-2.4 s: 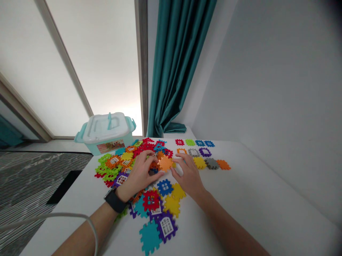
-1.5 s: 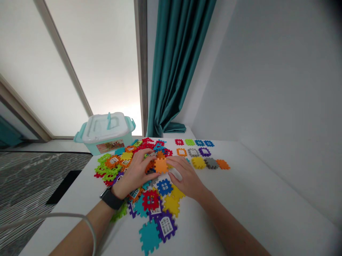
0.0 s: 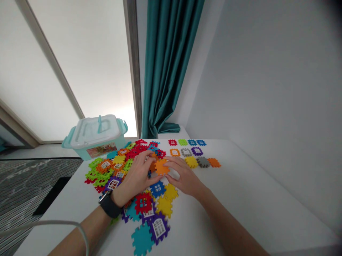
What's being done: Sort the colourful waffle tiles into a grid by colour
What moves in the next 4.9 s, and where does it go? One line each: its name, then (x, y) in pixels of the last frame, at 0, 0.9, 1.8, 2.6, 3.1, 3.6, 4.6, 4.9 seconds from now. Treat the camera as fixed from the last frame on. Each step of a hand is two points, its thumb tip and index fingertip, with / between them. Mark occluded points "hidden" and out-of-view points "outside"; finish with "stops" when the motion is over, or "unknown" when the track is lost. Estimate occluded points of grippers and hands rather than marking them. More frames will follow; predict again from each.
solid orange waffle tile: (161, 167) (211, 163) (214, 162) stops
left hand: (160, 175)/(157, 164) (196, 192)/(202, 187) (198, 195)/(204, 195) (197, 195)/(204, 195) (197, 195)/(205, 195) (198, 195)/(205, 195) (199, 196)/(207, 196) (197, 192)/(202, 190)
right hand: (167, 174)/(162, 167) (215, 170)/(213, 164) (218, 167)/(213, 160) stops

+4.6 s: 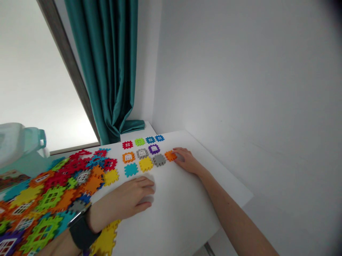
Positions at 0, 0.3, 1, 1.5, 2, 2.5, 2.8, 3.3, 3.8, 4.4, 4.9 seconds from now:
blue window waffle tile: hidden hidden (94, 221) (93, 220) (94, 211) (81, 187) (79, 186) (92, 193) (83, 188) (84, 187) (90, 191)
left hand: (149, 206)/(158, 202) (148, 201)/(154, 195) (112, 195)/(117, 191) (98, 228)/(102, 212) (94, 224)/(102, 203) (86, 194)/(79, 184) (84, 193)/(72, 190) (93, 201)/(92, 181) (87, 195)/(77, 181) (86, 195)/(77, 181) (85, 201)/(82, 188)
right hand: (175, 160)/(171, 154) (173, 161)/(169, 156) (134, 189)/(127, 188) (124, 217)/(114, 215) (120, 212)/(113, 211) (106, 183)/(104, 183) (90, 179)/(93, 184) (98, 183)/(104, 189) (91, 193)/(98, 196) (92, 191)/(101, 195) (100, 183)/(104, 189)

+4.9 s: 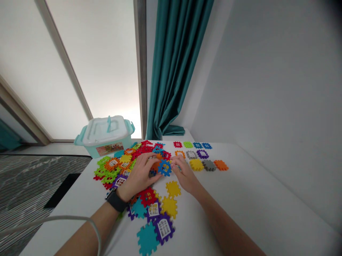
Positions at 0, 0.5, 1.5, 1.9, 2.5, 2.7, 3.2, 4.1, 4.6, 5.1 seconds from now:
left hand: (160, 173)/(160, 164) (160, 172)/(158, 160) (160, 173)/(157, 161) (160, 173)/(163, 168) (161, 176)/(163, 164) (159, 176)/(162, 164) (157, 173)/(160, 161) (156, 165)/(158, 165) (159, 170)/(160, 172) (157, 172)/(157, 159)
right hand: (171, 164)/(171, 170) (166, 173)/(164, 158) (168, 171)/(163, 168) (170, 166)/(167, 165) (168, 164)/(167, 166) (170, 162)/(168, 164) (173, 161)/(170, 159) (173, 164)/(171, 164) (173, 168)/(169, 168) (168, 171)/(166, 160)

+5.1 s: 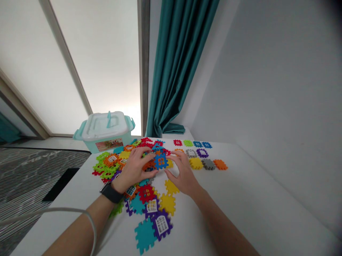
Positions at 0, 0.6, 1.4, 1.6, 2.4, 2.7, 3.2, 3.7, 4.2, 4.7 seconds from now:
blue window waffle tile: (161, 161) (162, 164) (163, 165) (166, 162) (195, 154) (203, 155) (210, 150) (209, 146) (207, 146) (206, 146)
left hand: (156, 169)/(156, 156) (156, 171)/(157, 158) (158, 172)/(159, 159) (160, 169)/(160, 157) (174, 159)/(175, 153) (174, 158)/(173, 154) (186, 150)/(187, 149) (200, 152)/(203, 147) (202, 152)/(202, 148) (203, 150)/(202, 145)
right hand: (168, 168)/(166, 158) (166, 170)/(167, 159) (164, 171)/(163, 161) (165, 169)/(165, 160) (197, 160)/(198, 155) (205, 161)/(205, 155) (212, 154)/(212, 149) (212, 150)/(211, 146) (209, 148)/(208, 145) (208, 149)/(207, 145)

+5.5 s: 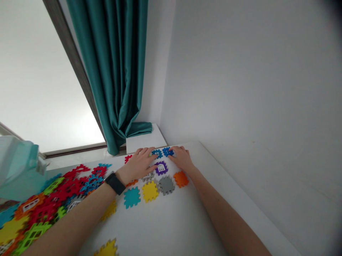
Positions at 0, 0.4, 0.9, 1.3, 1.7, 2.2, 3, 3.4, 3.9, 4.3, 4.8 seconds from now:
solid yellow waffle tile: (110, 210) (110, 210) (110, 210) (110, 210) (110, 210) (110, 210) (110, 210) (110, 210) (110, 210) (95, 209) (81, 216)
left hand: (157, 166)/(158, 158) (154, 168)/(155, 160) (139, 170)/(141, 164) (112, 176)/(115, 173) (102, 193)/(107, 188) (93, 217)/(101, 207) (69, 251)/(85, 229) (69, 253)/(81, 234) (67, 253)/(75, 235) (62, 253)/(62, 238) outside/(52, 245)
right hand: (169, 156)/(169, 152) (170, 154)/(169, 150) (154, 164)/(151, 160) (135, 176)/(132, 171) (119, 194)/(115, 190) (110, 216)/(105, 215) (103, 217)/(100, 224) (89, 223)/(86, 225) (91, 228)/(89, 218) (85, 236)/(82, 226) (80, 247)/(72, 235)

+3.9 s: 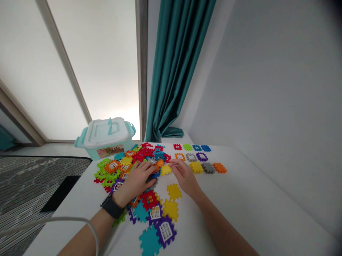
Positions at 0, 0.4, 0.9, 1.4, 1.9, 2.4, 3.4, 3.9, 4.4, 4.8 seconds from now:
solid yellow waffle tile: (166, 170) (162, 167) (158, 166) (159, 170) (159, 172) (158, 173) (161, 171) (159, 170) (160, 175) (161, 173)
left hand: (155, 179)/(158, 172) (157, 175)/(156, 169) (154, 168)/(155, 168) (156, 170)/(155, 166) (156, 175)/(159, 164) (156, 180)/(158, 166) (156, 179)/(156, 168) (152, 173)/(156, 165) (152, 175)/(157, 168) (155, 181)/(157, 167)
right hand: (172, 167)/(169, 164) (174, 167)/(169, 163) (170, 171)/(166, 165) (163, 177)/(163, 165) (164, 180)/(164, 170) (164, 181)/(163, 166) (162, 180)/(165, 169) (164, 179)/(166, 173) (163, 183)/(163, 167) (162, 181)/(164, 166)

